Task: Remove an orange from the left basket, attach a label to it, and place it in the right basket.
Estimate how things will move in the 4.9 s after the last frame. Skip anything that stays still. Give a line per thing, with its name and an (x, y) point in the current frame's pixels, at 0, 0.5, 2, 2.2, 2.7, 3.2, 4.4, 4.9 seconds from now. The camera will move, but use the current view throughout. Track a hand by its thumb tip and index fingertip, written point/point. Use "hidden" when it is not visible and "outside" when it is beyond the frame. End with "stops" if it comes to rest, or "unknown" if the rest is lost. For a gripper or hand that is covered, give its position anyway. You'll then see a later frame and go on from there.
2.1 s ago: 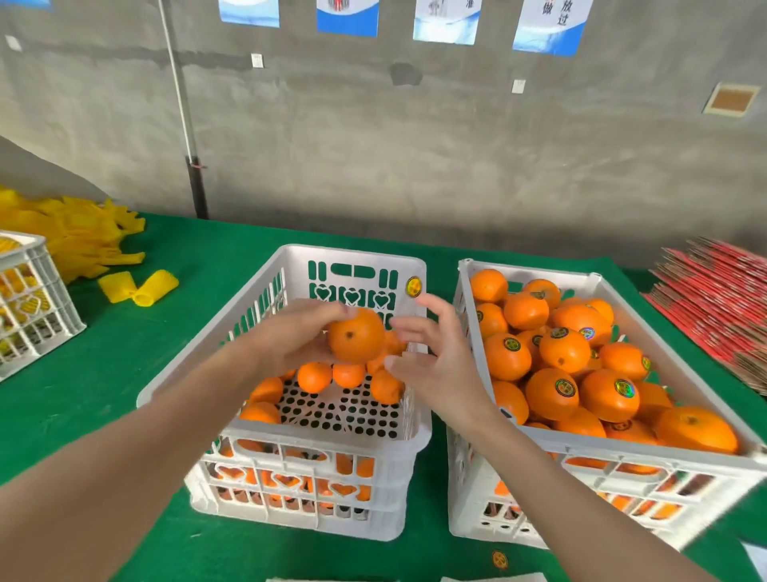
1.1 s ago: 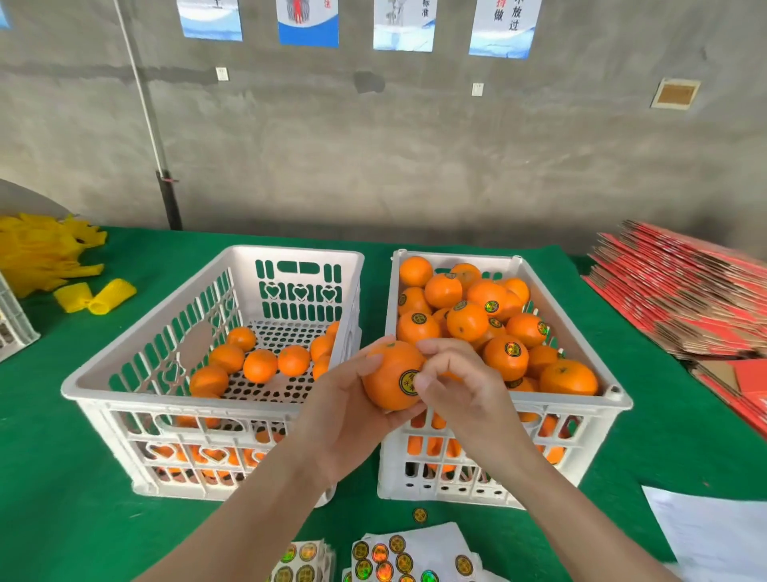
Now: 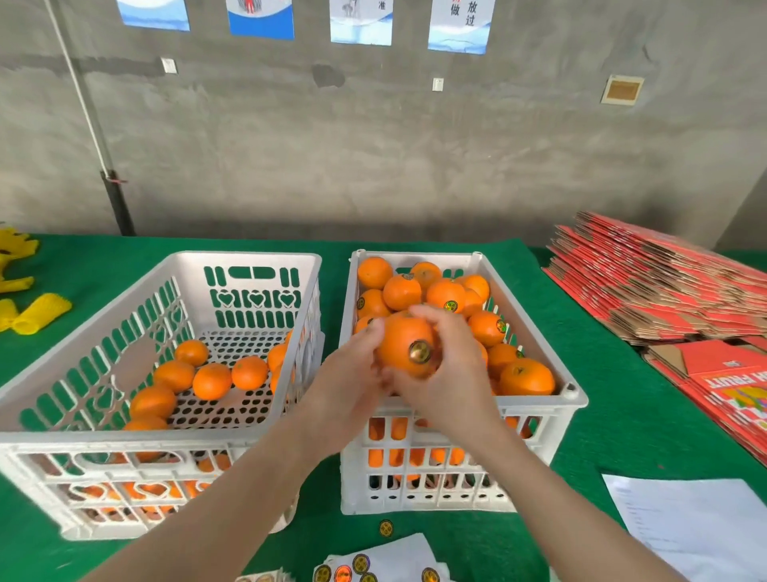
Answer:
orange: (406, 346) (481, 311) (475, 316) stops
orange: (212, 382) (212, 382) (187, 360) (265, 474) (297, 536) (347, 533) (347, 517) (347, 473)
sheet of round stickers: (383, 563) (383, 563) (383, 563) (383, 563) (383, 563) outside outside outside
round holographic sticker: (419, 352) (484, 311) (475, 310) stops
round holographic sticker: hidden hidden hidden hidden hidden hidden (392, 512) (379, 461)
left hand: (393, 324)/(410, 319) (309, 330)/(326, 328) (166, 388)/(202, 327) (263, 525)/(282, 440) (315, 529)/(303, 520) (369, 547)/(361, 542) (359, 539)/(370, 484) (322, 441)/(374, 467)
right hand: (378, 368)/(400, 304) (468, 325)/(497, 281) (278, 399)/(270, 399) (401, 516)/(387, 508) (407, 540)/(412, 545) (406, 557)/(399, 532) (390, 494)/(388, 503) (383, 449)/(368, 450)

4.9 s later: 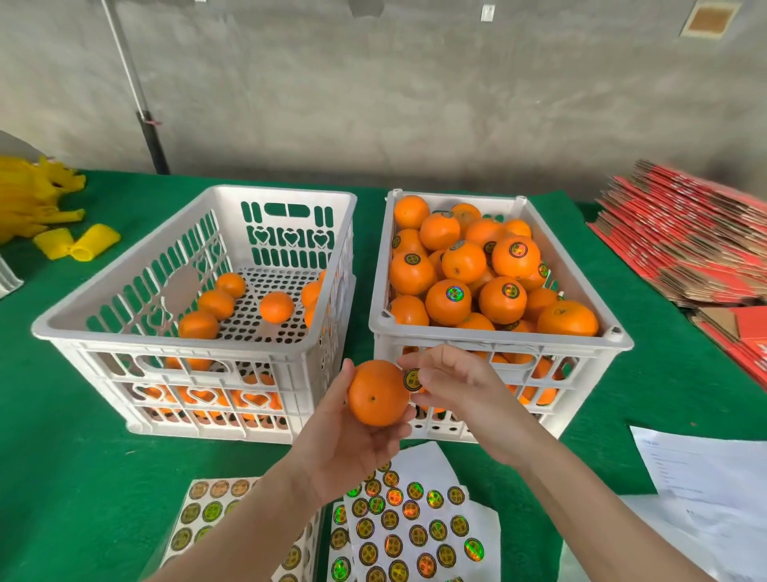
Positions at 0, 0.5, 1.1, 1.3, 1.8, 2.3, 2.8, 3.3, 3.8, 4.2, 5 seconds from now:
orange: (379, 392) (384, 399) (391, 409) (389, 410) (419, 310) (499, 307) (490, 306) stops
orange: (276, 307) (276, 307) (276, 307) (276, 307) (276, 307) (276, 307) (276, 307) (268, 303) (250, 293) (326, 427) (370, 435)
round holographic sticker: (413, 379) (418, 385) (400, 415) (395, 414) (443, 311) (476, 301) (498, 295) stops
left hand: (357, 359)/(405, 390) (386, 433)/(394, 354) (394, 388)/(415, 377) (392, 390)/(412, 378) (376, 283)/(395, 293) (311, 246)/(337, 255) (251, 276)/(255, 262) unknown
right hand: (416, 371)/(402, 371) (413, 374)/(415, 379) (399, 398)/(398, 401) (391, 402)/(390, 389) (388, 346)/(410, 268) (458, 314)/(500, 262) (289, 291)/(279, 275) (282, 277)/(274, 259) (400, 442)/(376, 423) (396, 450)/(374, 435) (403, 448)/(399, 438)

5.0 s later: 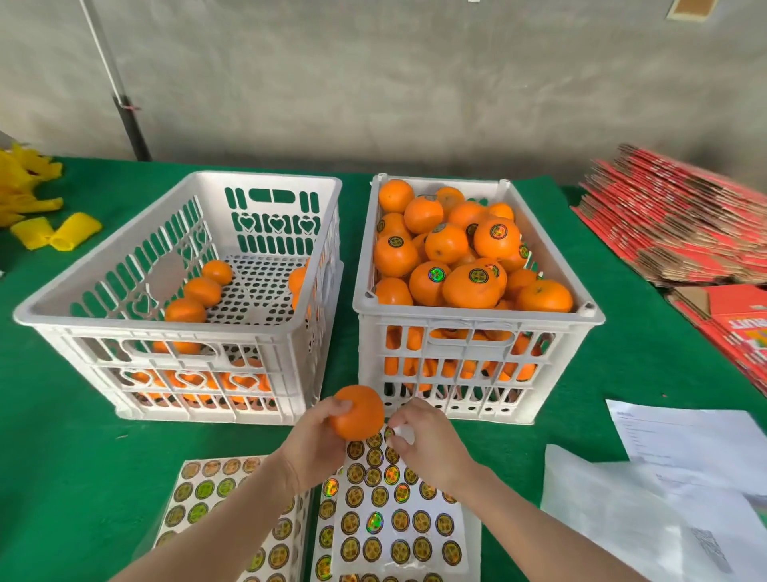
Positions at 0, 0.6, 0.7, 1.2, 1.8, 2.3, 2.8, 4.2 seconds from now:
orange: (356, 412) (354, 412) (354, 413) (353, 426) (365, 407) (360, 408) (358, 395) (447, 205)
sheet of round stickers: (398, 498) (392, 500) (392, 500) (383, 513) stops
round holographic sticker: hidden hidden hidden (392, 430) (401, 411) (378, 407) (369, 401) (426, 189)
left hand: (365, 417)/(376, 402) (362, 418)/(371, 402) (361, 419)/(371, 405) (357, 429)/(367, 415) (361, 414)/(378, 392) (358, 390)/(377, 385) (359, 367)/(375, 376) (271, 192)/(330, 224)
right hand: (389, 425)/(386, 416) (393, 438)/(390, 441) (396, 433)/(394, 440) (405, 424)/(405, 432) (407, 413)/(400, 416) (378, 400)/(379, 407) (369, 392)/(373, 397) (343, 227)/(345, 233)

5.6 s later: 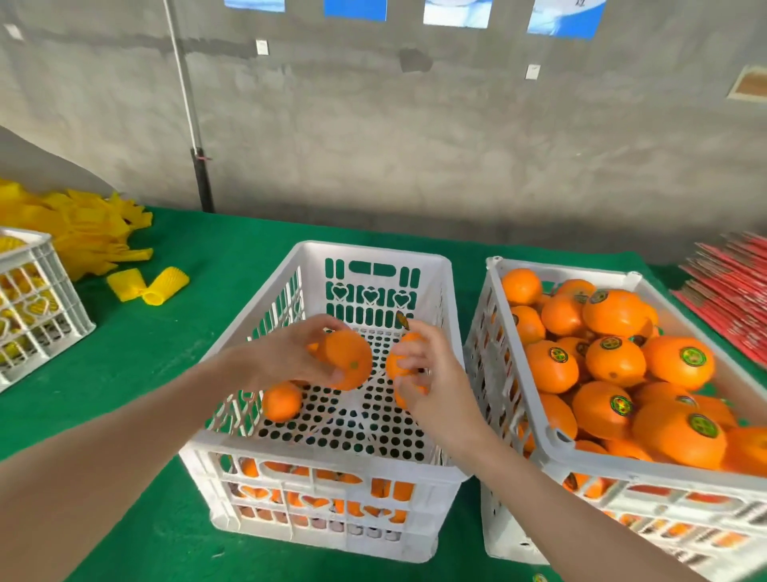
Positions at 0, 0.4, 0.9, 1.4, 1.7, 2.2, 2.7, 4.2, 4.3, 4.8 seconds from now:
orange: (344, 359) (435, 361) (535, 396) (579, 432) (631, 445) (666, 274) (622, 284) stops
orange: (282, 401) (282, 401) (282, 401) (282, 401) (282, 401) (282, 401) (282, 401) (353, 317) (379, 344) (466, 558)
round holographic sticker: (403, 319) (511, 301) (591, 429) (640, 466) (717, 487) (672, 275) (626, 277) (638, 275) stops
left hand: (345, 388)/(356, 338) (471, 390)/(452, 335) (595, 392)/(548, 371) (664, 447)/(597, 402) (708, 451)/(649, 414) (548, 364)/(555, 354) (546, 370)/(557, 361) (376, 358)/(373, 293) (409, 417)/(395, 320) outside/(497, 575)
right hand: (395, 375)/(402, 319) (464, 386)/(516, 307) (608, 427)/(610, 443) (640, 468)/(665, 472) (710, 489)/(747, 426) (648, 290)/(680, 255) (605, 297)/(646, 274) (508, 482)/(491, 477) (533, 558)/(516, 554) outside

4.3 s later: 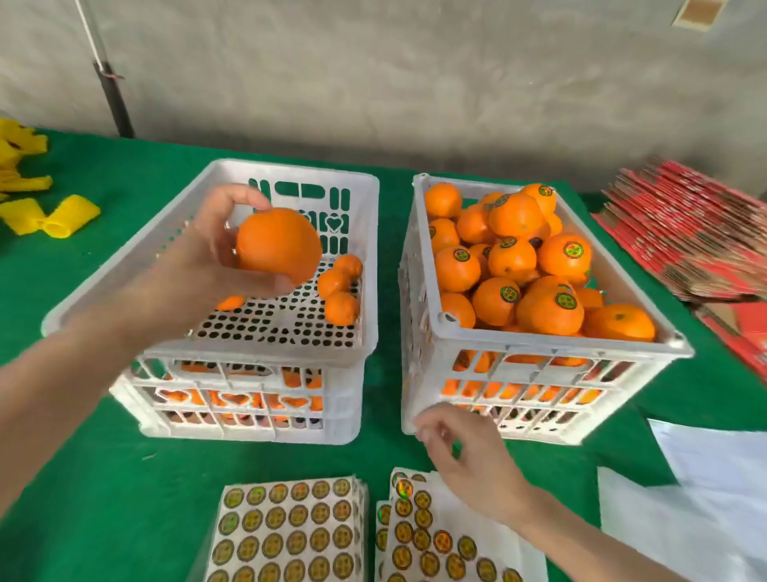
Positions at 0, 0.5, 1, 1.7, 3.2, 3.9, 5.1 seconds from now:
orange: (278, 247) (380, 440) (406, 451) (415, 450) (431, 464) (511, 334) (471, 311)
sheet of round stickers: (453, 534) (455, 558) (451, 553) (449, 529) (447, 545) (440, 502) (440, 502)
round holographic sticker: hidden hidden hidden hidden (458, 483) (553, 337) hidden
left hand: (291, 301)/(274, 210) (418, 484)/(397, 443) (443, 474)/(422, 450) (455, 473)/(436, 446) (451, 452)/(448, 443) (473, 296)/(484, 303) (218, 299)/(248, 287)
right hand: (424, 425)/(411, 423) (456, 485)/(455, 488) (450, 483)/(451, 469) (455, 476)/(449, 459) (458, 474)/(465, 477) (488, 372)/(536, 291) (312, 302)/(294, 270)

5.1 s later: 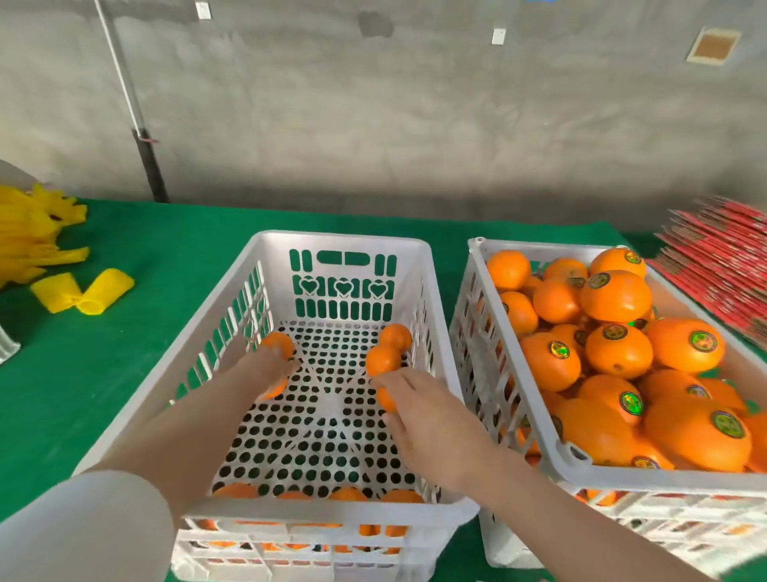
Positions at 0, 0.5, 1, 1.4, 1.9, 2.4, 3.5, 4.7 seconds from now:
orange: (268, 380) (414, 384) (531, 580) (451, 578) outside outside outside outside
left hand: (264, 383)/(294, 364) (417, 434)/(440, 370) outside/(569, 560) outside/(456, 571) outside outside outside outside
right hand: (386, 410)/(363, 370) (417, 441)/(429, 345) outside/(579, 574) outside/(544, 571) outside outside outside outside

